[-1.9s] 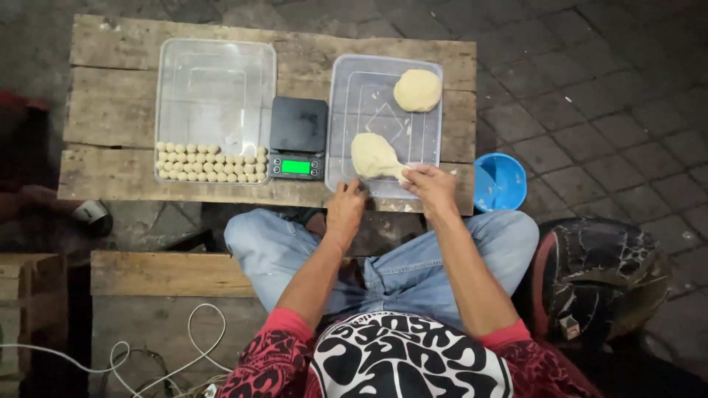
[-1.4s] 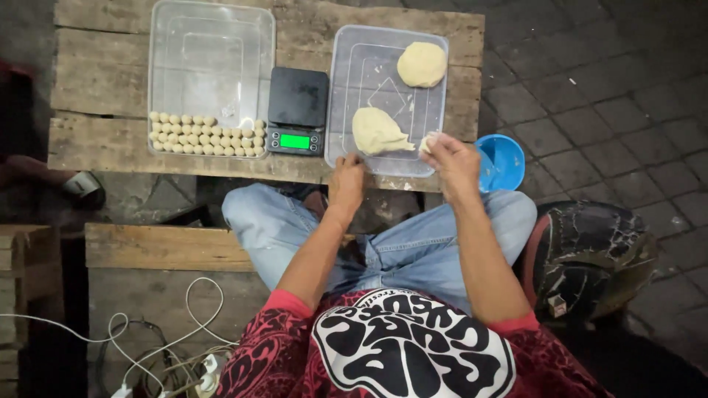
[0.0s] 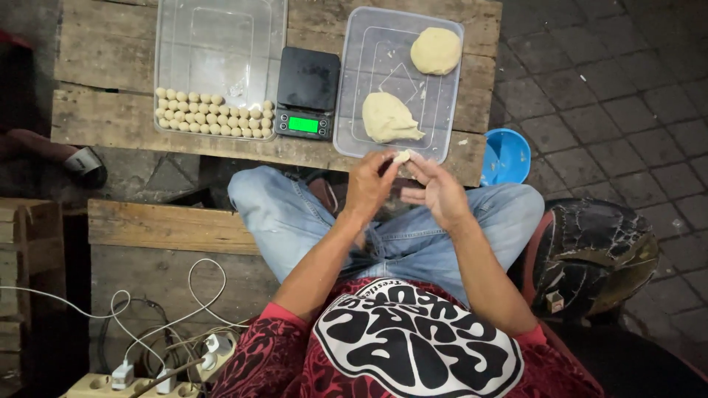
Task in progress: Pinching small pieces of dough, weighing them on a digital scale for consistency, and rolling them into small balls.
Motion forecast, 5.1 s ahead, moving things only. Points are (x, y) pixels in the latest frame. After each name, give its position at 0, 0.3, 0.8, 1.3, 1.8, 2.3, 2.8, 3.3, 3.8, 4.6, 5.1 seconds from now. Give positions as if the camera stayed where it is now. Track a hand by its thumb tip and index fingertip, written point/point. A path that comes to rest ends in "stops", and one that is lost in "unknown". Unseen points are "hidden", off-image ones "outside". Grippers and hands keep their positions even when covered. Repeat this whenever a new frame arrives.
small dough piece: (403, 157) (393, 150) (323, 95) (310, 85) (310, 85) (309, 86) (388, 178) (376, 187) hidden hidden hidden
left hand: (400, 163)/(396, 153) (403, 163)/(396, 142) (329, 96)/(325, 93) (303, 106)/(283, 87) (348, 163)/(346, 160) (314, 87)/(304, 85) (395, 194)/(386, 172) (376, 167)/(383, 156) (395, 193)/(404, 186) (389, 201)/(394, 181) (369, 182)/(381, 147)
right hand: (433, 159)/(411, 155) (424, 160)/(403, 157) (453, 172)/(442, 174) (436, 187)/(437, 185) (415, 186)/(421, 186) (421, 185)/(418, 189) (392, 182)/(394, 174) (376, 192)/(370, 161) (385, 194)/(376, 146) (378, 198)/(373, 143) (360, 235)/(353, 181)

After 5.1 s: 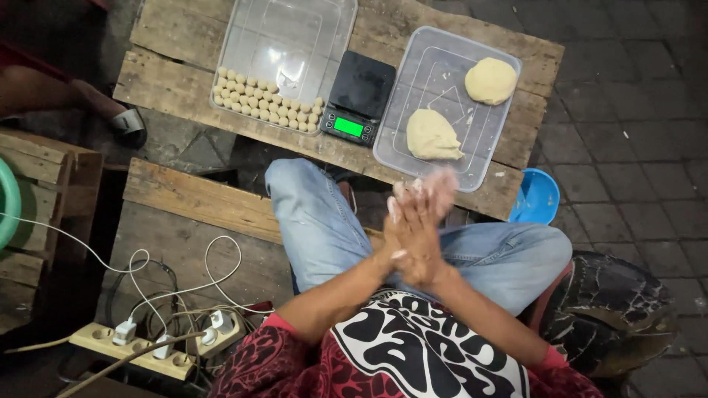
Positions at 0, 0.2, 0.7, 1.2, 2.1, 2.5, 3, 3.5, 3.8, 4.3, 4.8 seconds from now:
small dough piece: hidden hidden hidden hidden hidden hidden (314, 114) (303, 106) (296, 102) (285, 94) (285, 94)
left hand: (408, 198)/(426, 167) (435, 230)/(439, 212) (406, 183)/(428, 166) (433, 226)/(440, 221) (426, 237)/(436, 184) (420, 194)/(425, 194) (319, 117)/(316, 108) (279, 102)/(280, 90) (276, 112)/(279, 87) (382, 172)/(383, 150) (412, 180)/(411, 179)
right hand: (391, 248)/(398, 195) (424, 210)/(436, 161) (396, 248)/(409, 195) (422, 224)/(435, 175) (405, 244)/(412, 190) (421, 215)/(440, 170) (491, 216)/(511, 197) (487, 215)/(501, 196) (486, 214)/(500, 195) (471, 190)/(488, 176) (449, 157)/(460, 155)

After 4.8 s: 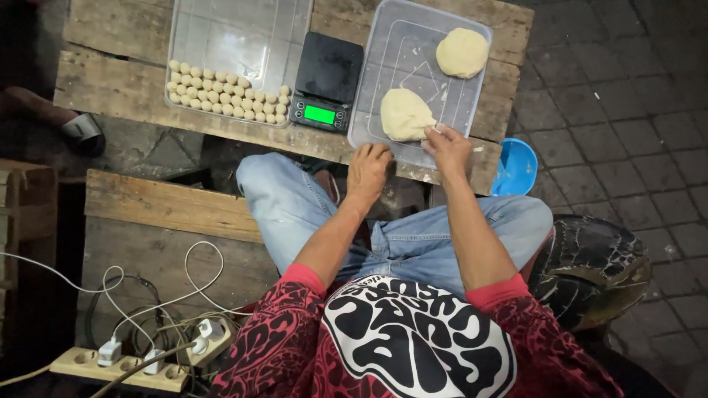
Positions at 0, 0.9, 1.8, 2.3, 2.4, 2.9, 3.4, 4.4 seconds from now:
small dough piece: hidden hidden (445, 167) (413, 165) (403, 157) (337, 76) (328, 59) (327, 57)
left hand: (392, 158)/(391, 157) (390, 156)/(387, 160) (414, 173)/(408, 157) (418, 171)/(411, 163) (405, 164)/(400, 158) (333, 77)/(333, 75) (332, 88)/(333, 75) (330, 67)/(312, 52)
right hand: (428, 130)/(439, 127) (431, 169)/(438, 166) (466, 173)/(458, 167) (447, 174)/(430, 168) (443, 174)/(433, 169) (443, 197)/(445, 190) (435, 199)/(439, 191) (431, 200)/(429, 197)

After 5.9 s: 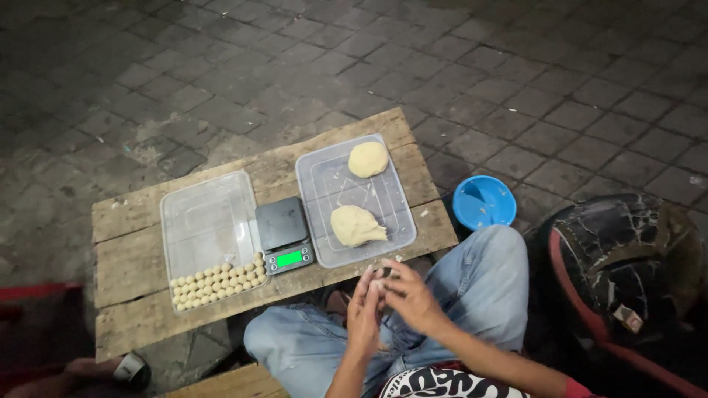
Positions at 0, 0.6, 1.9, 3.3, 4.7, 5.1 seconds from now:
irregular dough lump: (355, 226) (355, 226) (355, 226) (355, 226) (340, 226) (338, 222)
small dough piece: (377, 284) hidden hidden (274, 280) (220, 273) (220, 273)
left hand: (373, 288)/(372, 270) (358, 282)/(359, 265) (364, 288)/(373, 273) (282, 272)/(282, 268) (356, 267)/(345, 262) (350, 267)/(343, 266)
right hand: (386, 295)/(378, 284) (376, 305)/(362, 282) (364, 315)/(352, 264) (382, 292)/(378, 264) (346, 253)/(332, 234) (335, 240)/(322, 216)

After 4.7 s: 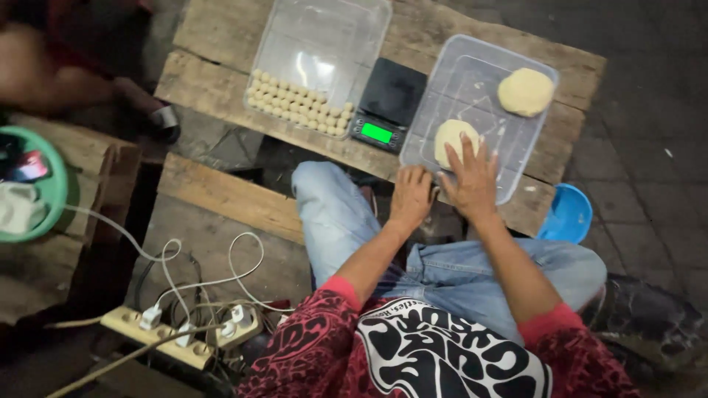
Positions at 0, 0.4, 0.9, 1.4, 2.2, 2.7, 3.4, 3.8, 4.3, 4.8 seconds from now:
irregular dough lump: (456, 144) (452, 136) (453, 124) (450, 143) (472, 171) (472, 169) (460, 174) (455, 171) stops
left hand: (434, 190)/(429, 178) (430, 186)/(426, 181) (428, 179)/(428, 175) (430, 178)/(427, 171) (426, 183)/(421, 183) (423, 190)/(420, 187) (423, 187)/(421, 183) (421, 187)/(424, 186) (427, 182)/(424, 189) (423, 186)/(421, 193)
right hand: (440, 173)/(446, 146) (437, 152)/(445, 120) (439, 124)/(457, 103) (435, 149)/(450, 113) (447, 187)/(492, 169) (457, 177)/(483, 149) (470, 172)/(493, 149) (432, 182)/(457, 152) (438, 175)/(468, 150) (434, 179)/(466, 155)

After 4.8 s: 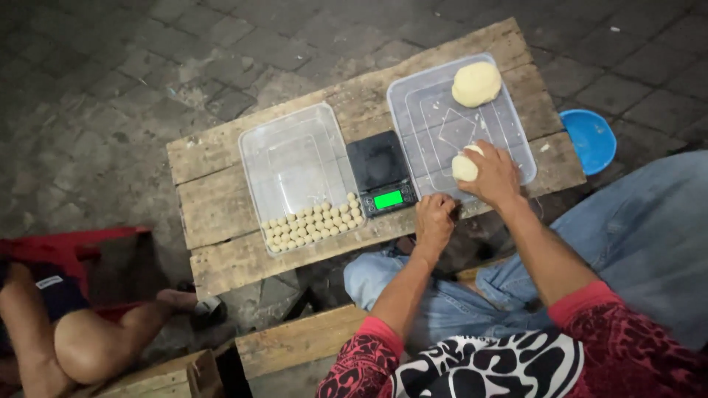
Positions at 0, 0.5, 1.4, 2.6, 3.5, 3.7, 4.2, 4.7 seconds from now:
irregular dough lump: (468, 165) (470, 166) (477, 169) (443, 159) (441, 164) (441, 157) (446, 160) (446, 174)
small dough piece: hidden hidden hidden hidden (464, 174) (464, 174) (486, 196) (476, 207)
left hand: (450, 204)/(454, 210) (447, 201)/(452, 207) (462, 209)/(460, 209) (462, 181)/(462, 154) (464, 177)/(470, 168) (466, 175)/(469, 166) (462, 182)/(470, 160) (484, 215)/(474, 201)
right hand: (455, 190)/(465, 152) (459, 189)/(466, 141) (486, 185)/(486, 155) (457, 174)/(461, 163) (458, 182)/(461, 173) (461, 183)/(462, 177) (486, 196)/(487, 190) (492, 202)/(470, 205)

